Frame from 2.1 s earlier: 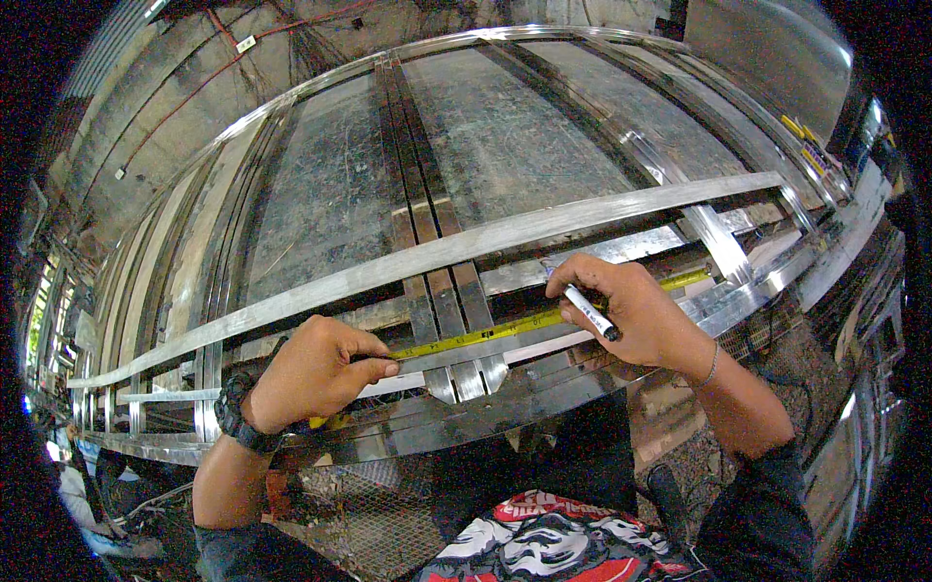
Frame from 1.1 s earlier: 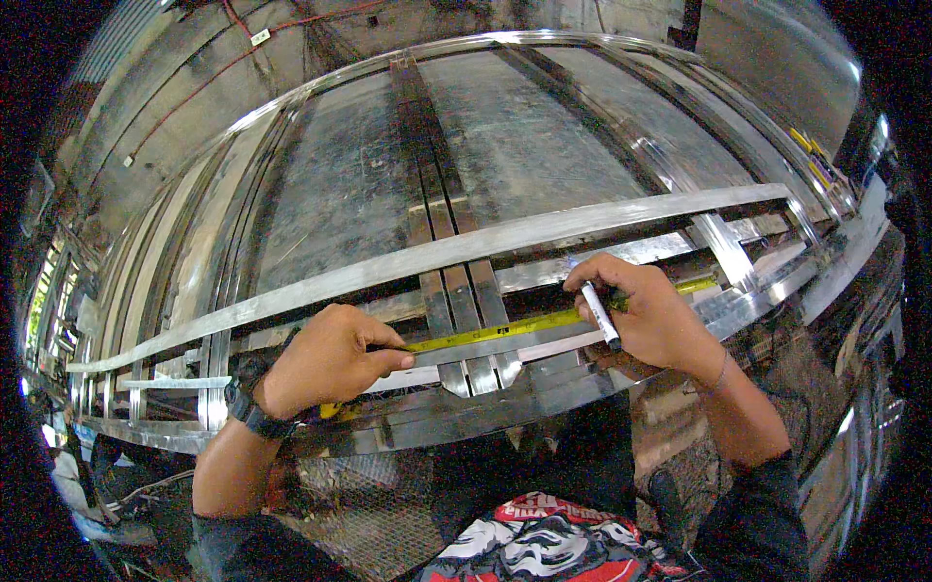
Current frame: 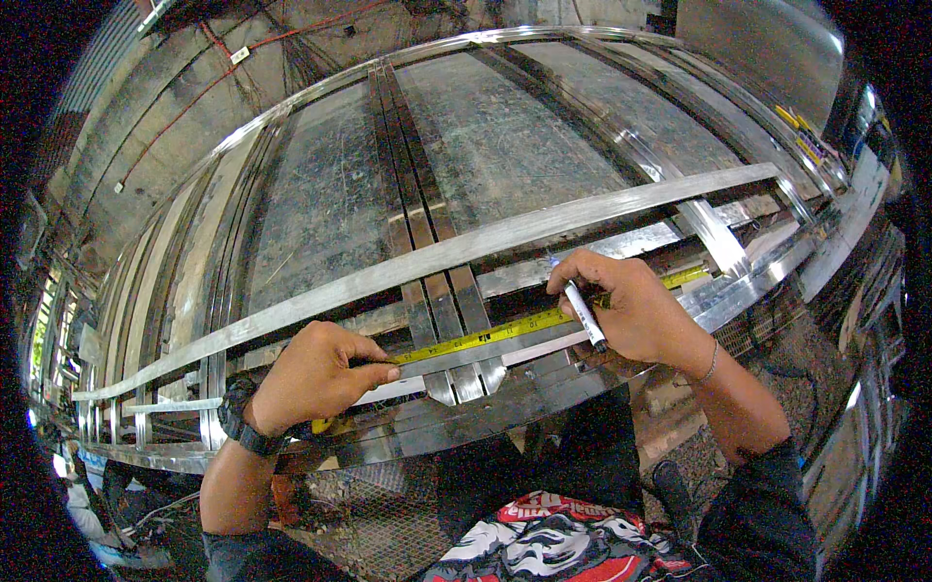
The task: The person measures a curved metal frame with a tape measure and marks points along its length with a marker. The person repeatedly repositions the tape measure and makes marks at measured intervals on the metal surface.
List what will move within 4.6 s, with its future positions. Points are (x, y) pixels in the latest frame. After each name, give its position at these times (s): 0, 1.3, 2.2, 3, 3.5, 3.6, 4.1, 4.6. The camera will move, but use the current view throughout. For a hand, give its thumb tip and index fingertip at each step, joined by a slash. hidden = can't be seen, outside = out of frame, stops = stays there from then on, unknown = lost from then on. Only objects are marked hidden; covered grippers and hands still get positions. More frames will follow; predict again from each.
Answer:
white marker with black end: (582, 313) (584, 305) (536, 390) (505, 388) (503, 386) (503, 387) (501, 386) (528, 309)
right hand: (580, 307)/(559, 287) (569, 304)/(561, 281) (513, 399)/(494, 371) (486, 400)/(467, 369) (487, 398)/(467, 369) (486, 398)/(466, 370) (485, 400)/(465, 369) (512, 348)/(494, 300)

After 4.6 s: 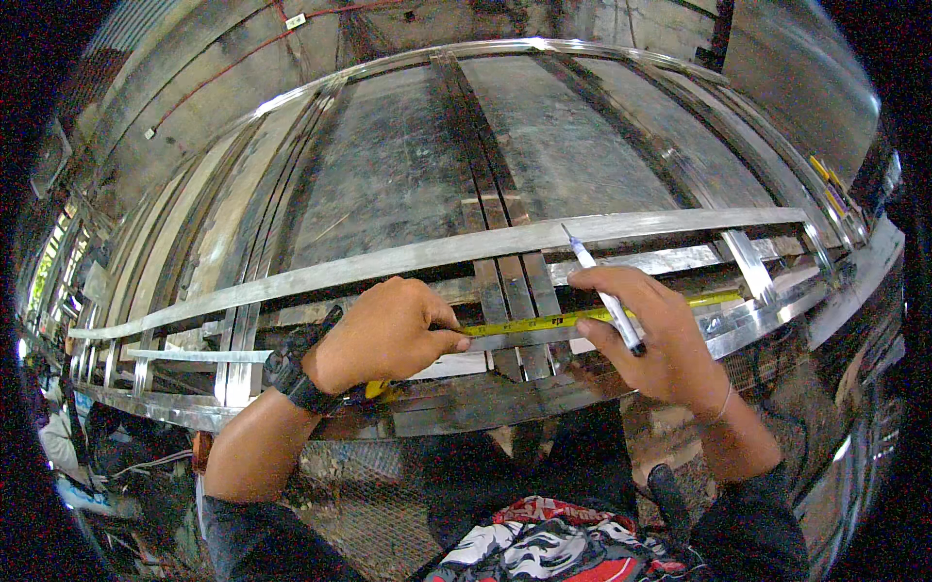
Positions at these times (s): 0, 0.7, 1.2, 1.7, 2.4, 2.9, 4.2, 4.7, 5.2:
yellow tape measure: (539, 323) (542, 319) (562, 306) (563, 307) (563, 308) (563, 306) (566, 318) stops
white marker with black end: (607, 297) (628, 305) (646, 296) (641, 300) (640, 299) (644, 296) (639, 305) (631, 295) (632, 299)
left hand: (462, 342)/(451, 337) (463, 344)/(452, 343) (481, 326)/(470, 322) (479, 329)/(469, 326) (476, 332)/(463, 328) (473, 331)/(465, 325) (486, 332)/(467, 331) (487, 330)/(463, 332) (490, 334)/(472, 334)
right hand: (586, 333)/(579, 284) (609, 317)/(604, 288) (630, 305)/(631, 280) (640, 306)/(629, 281) (633, 304)/(629, 281) (632, 307)/(630, 282) (620, 316)/(621, 286) (618, 308)/(617, 282) (634, 310)/(619, 283)

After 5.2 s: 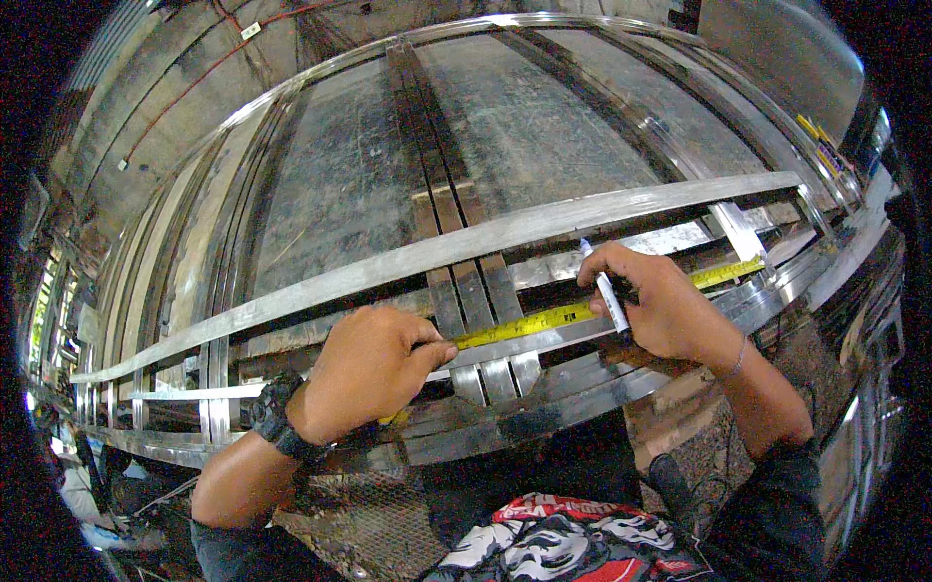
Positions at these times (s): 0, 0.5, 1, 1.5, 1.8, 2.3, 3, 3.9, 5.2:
white marker with black end: (607, 294) (612, 300) (615, 310) (612, 298) (628, 274) (587, 330) (576, 344) (577, 345) (590, 312)
right hand: (611, 305)/(590, 278) (616, 310)/(593, 281) (624, 317)/(596, 285) (606, 310)/(595, 279) (602, 284)/(601, 258) (550, 347)/(544, 329) (544, 356)/(545, 339) (543, 358)/(545, 341) (563, 330)/(561, 313)

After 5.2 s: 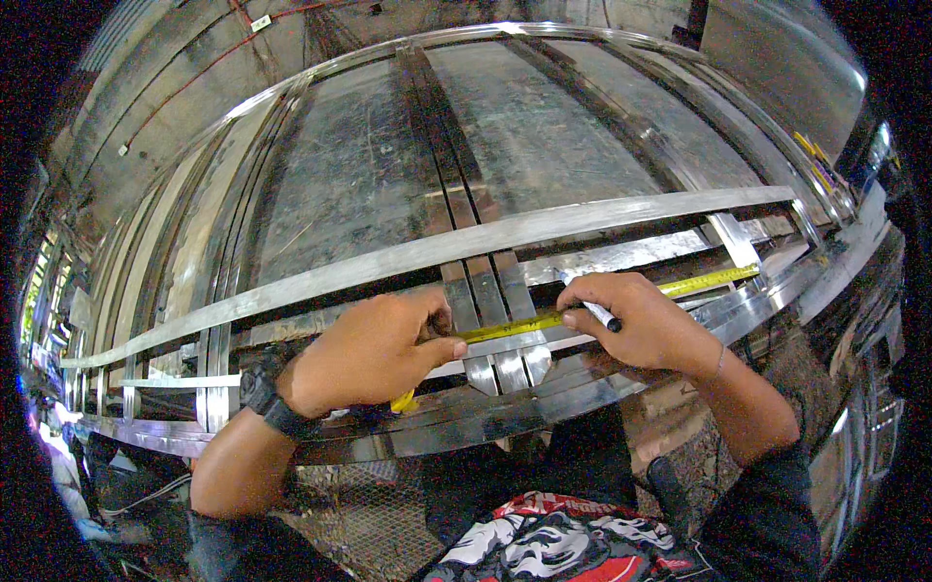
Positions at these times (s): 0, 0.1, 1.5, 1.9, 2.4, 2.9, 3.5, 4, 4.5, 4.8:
yellow tape measure: (524, 326) (524, 326) (488, 322) (490, 318) (494, 307) (508, 305) (508, 304) (512, 309) stops
white marker with black end: (594, 306) (593, 305) (588, 298) (584, 297) (600, 274) (598, 275) (596, 272) (599, 279) (605, 282) (607, 282)
left hand: (460, 347)/(442, 333) (454, 343)/(441, 325) (402, 368)/(386, 350) (423, 340)/(396, 346) (431, 357)/(407, 345) (437, 343)/(432, 322) (444, 338)/(434, 332) (442, 335)/(430, 329) (444, 337)/(437, 337) (445, 337)/(437, 339)
right hand: (568, 322)/(565, 307) (569, 322)/(566, 306) (570, 313)/(565, 301) (563, 313)/(557, 301) (577, 294)/(576, 282) (578, 295)/(581, 286) (579, 289)/(578, 279) (579, 296)/(582, 287) (581, 301)/(589, 290) (583, 299)/(589, 289)

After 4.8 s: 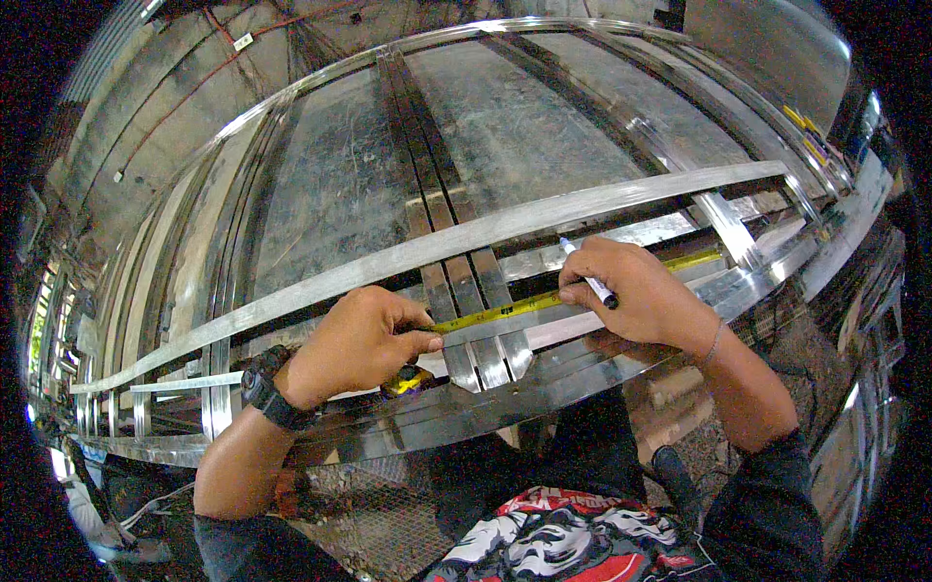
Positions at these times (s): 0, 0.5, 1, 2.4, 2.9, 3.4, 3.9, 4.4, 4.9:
white marker with black end: (590, 276) (590, 277) (592, 276) (580, 339) (563, 336) (563, 336) (562, 337) (559, 337) (590, 314)
right hand: (566, 296)/(573, 286) (565, 300)/(573, 287) (566, 299)/(575, 286) (557, 348)/(552, 324) (540, 354)/(529, 324) (536, 354)/(529, 325) (536, 354)/(529, 325) (536, 351)/(527, 325) (554, 337)/(543, 303)

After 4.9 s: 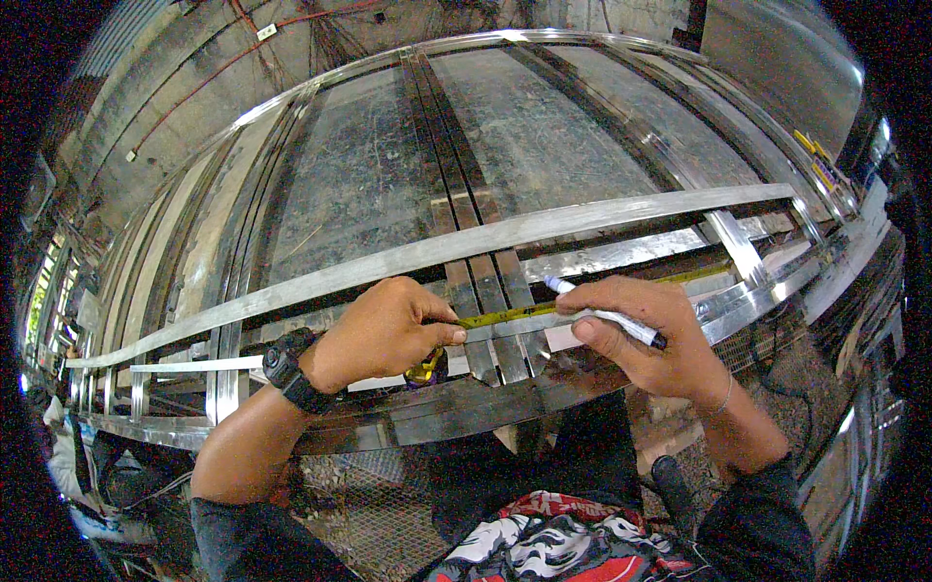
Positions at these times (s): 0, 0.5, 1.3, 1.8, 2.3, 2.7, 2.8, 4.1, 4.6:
white marker with black end: (609, 316) (609, 284) (587, 285) (605, 283) (604, 287) (606, 288) (607, 290) (612, 295) (612, 297)
right hand: (574, 336)/(565, 303) (588, 301)/(580, 269) (569, 304)/(561, 276) (585, 301)/(577, 278) (590, 301)/(581, 280) (586, 302)/(582, 278) (587, 304)/(583, 280) (590, 307)/(586, 285) (590, 311)/(588, 286)

